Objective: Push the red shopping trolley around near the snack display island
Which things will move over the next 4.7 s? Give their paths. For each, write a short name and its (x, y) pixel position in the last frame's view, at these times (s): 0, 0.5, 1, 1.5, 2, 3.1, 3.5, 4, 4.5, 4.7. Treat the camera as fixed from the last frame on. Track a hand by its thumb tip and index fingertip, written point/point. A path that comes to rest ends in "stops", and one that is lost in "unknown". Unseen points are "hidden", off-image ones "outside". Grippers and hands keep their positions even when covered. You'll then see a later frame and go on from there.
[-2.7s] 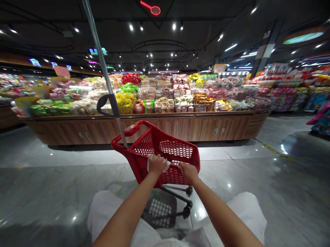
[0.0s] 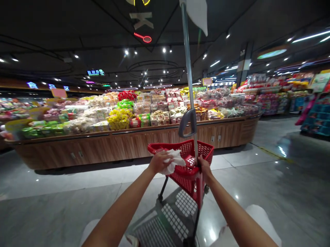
red shopping trolley with flag: (187, 165) (190, 164) (184, 164) (178, 161) (171, 161) (170, 161) (166, 162) stops
white wiping cloth: (172, 161) (179, 158) (175, 156) (173, 154) (167, 156) (155, 155) (165, 158) (152, 159) (154, 158) (155, 157)
left hand: (172, 159)/(173, 158) (183, 156)/(183, 154) (178, 155)/(178, 152) (174, 152)/(174, 153) (171, 155)/(172, 153) (157, 152)/(158, 154) (171, 155)/(171, 154) (157, 160)/(158, 157) unknown
right hand: (199, 154)/(195, 163) (213, 147)/(208, 153) (184, 160)/(189, 165) (184, 157)/(186, 161) (177, 156)/(179, 160) stops

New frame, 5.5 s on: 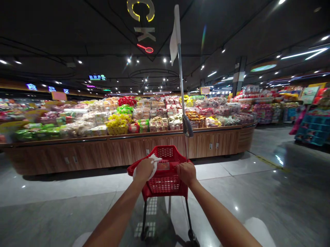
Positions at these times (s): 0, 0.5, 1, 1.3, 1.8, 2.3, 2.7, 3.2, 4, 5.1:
red shopping trolley with flag: (164, 171) (164, 170) (163, 169) (164, 170) (171, 169) (170, 172) (169, 175) (169, 177) (164, 179) (162, 180)
white wiping cloth: (150, 166) (167, 166) (156, 170) (165, 165) (158, 174) (169, 179) (163, 177) (183, 180) (168, 185) (152, 188)
left hand: (156, 163)/(160, 159) (168, 160)/(169, 162) (163, 168)/(165, 163) (169, 159)/(168, 162) (160, 169)/(161, 167) (167, 174)/(170, 176) (164, 171)/(166, 173) (181, 174)/(183, 174) (178, 176)/(177, 178) (159, 181)/(160, 181)
right hand: (178, 165)/(179, 170) (177, 163)/(179, 169) (177, 162)/(179, 168) (179, 163)/(180, 168) (188, 160)/(184, 160) (180, 172)/(177, 178) (193, 169)/(195, 177) (192, 170)/(194, 174) (190, 169)/(193, 174) (189, 170)/(192, 175)

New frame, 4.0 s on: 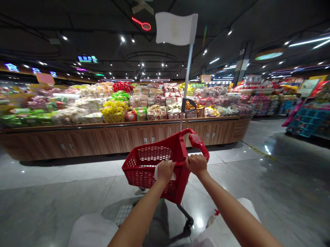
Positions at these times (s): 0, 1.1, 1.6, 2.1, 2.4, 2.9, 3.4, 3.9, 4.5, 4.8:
red shopping trolley with flag: (161, 165) (159, 167) (159, 167) (157, 166) (155, 165) (160, 164) (161, 166) (163, 164) (168, 165) (168, 164)
white wiping cloth: (165, 172) (150, 174) (170, 170) (165, 169) (171, 166) (147, 175) (160, 174) (147, 181) (154, 187) (155, 187)
left hand: (175, 163)/(174, 165) (156, 168)/(157, 167) (173, 165)/(173, 164) (170, 163)/(170, 161) (173, 161)/(174, 158) (154, 170)/(155, 167) (162, 170)/(163, 166) (153, 174)/(154, 171) (155, 186)/(157, 177) (156, 190)/(158, 181)
right hand: (187, 157)/(190, 162) (187, 157)/(189, 163) (188, 157)/(190, 161) (185, 151)/(187, 156) (183, 151)/(185, 156) (187, 150)/(187, 151) (180, 158)/(181, 160) (176, 161)/(176, 162) (176, 162)/(176, 165) (166, 172)/(166, 175)

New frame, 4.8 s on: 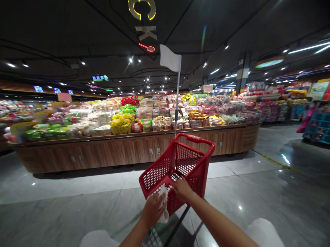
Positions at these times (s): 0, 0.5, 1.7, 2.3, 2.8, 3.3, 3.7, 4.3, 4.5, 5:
red shopping trolley with flag: (175, 177) (182, 180) (179, 176) (179, 177) (181, 181) (179, 181) (175, 180) (169, 183) (167, 182) (166, 182)
white wiping cloth: (162, 202) (158, 204) (167, 199) (165, 198) (167, 200) (166, 185) (160, 181) (161, 192) (174, 195) (141, 179)
left hand: (163, 206)/(166, 195) (156, 204)/(162, 194) (183, 202)/(182, 194) (178, 201)/(177, 197) (167, 206)/(173, 198) (170, 190)/(175, 186) (158, 183)/(165, 177) (165, 192)/(162, 184) (180, 196)/(177, 190) (149, 178)/(147, 175)
right hand: (174, 186)/(174, 189) (183, 184)/(185, 194) (183, 190)/(184, 194) (183, 205)/(185, 200) (195, 215)/(198, 214) (190, 219)/(182, 200) (183, 208)/(181, 206) (190, 191)/(191, 199) (190, 193)/(192, 199) (188, 190)/(189, 194)

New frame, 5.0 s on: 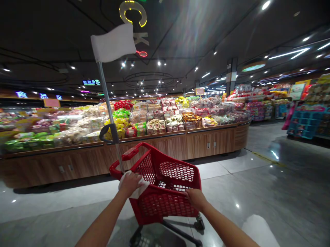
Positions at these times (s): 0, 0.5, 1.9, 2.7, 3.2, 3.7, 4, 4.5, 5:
white wiping cloth: (136, 185) (160, 191) (157, 192) (133, 186) (162, 197) (128, 188) (160, 196) (131, 188) (168, 198)
left hand: (144, 183)/(142, 181) (162, 187)/(161, 186) (166, 189)/(164, 188) (146, 184)/(144, 184) (169, 192)/(166, 189) (143, 184)/(140, 183) (174, 193)/(168, 189) (144, 185)/(139, 183) (173, 192)/(172, 190)

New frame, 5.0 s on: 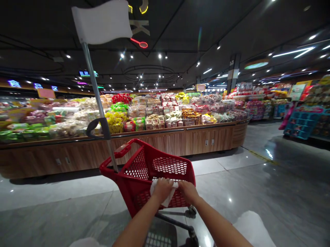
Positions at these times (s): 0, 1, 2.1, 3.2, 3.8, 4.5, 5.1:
red shopping trolley with flag: (153, 178) (152, 178) (153, 177) (176, 172) (185, 170) (179, 169) (171, 167)
white wiping cloth: (165, 192) (165, 191) (135, 183) (144, 179) (161, 165) (164, 163) (159, 163)
left hand: (171, 186)/(169, 184) (171, 181)/(169, 184) (142, 177)/(140, 179) (148, 169)/(149, 170) (158, 165)/(163, 158) (167, 164)/(174, 158) (161, 160)/(164, 157)
right hand: (179, 186)/(178, 188) (178, 186)/(177, 188) (178, 184)/(177, 187) (160, 168)/(159, 164) (190, 161)/(188, 168) (183, 163)/(184, 167) (178, 162)/(181, 168)

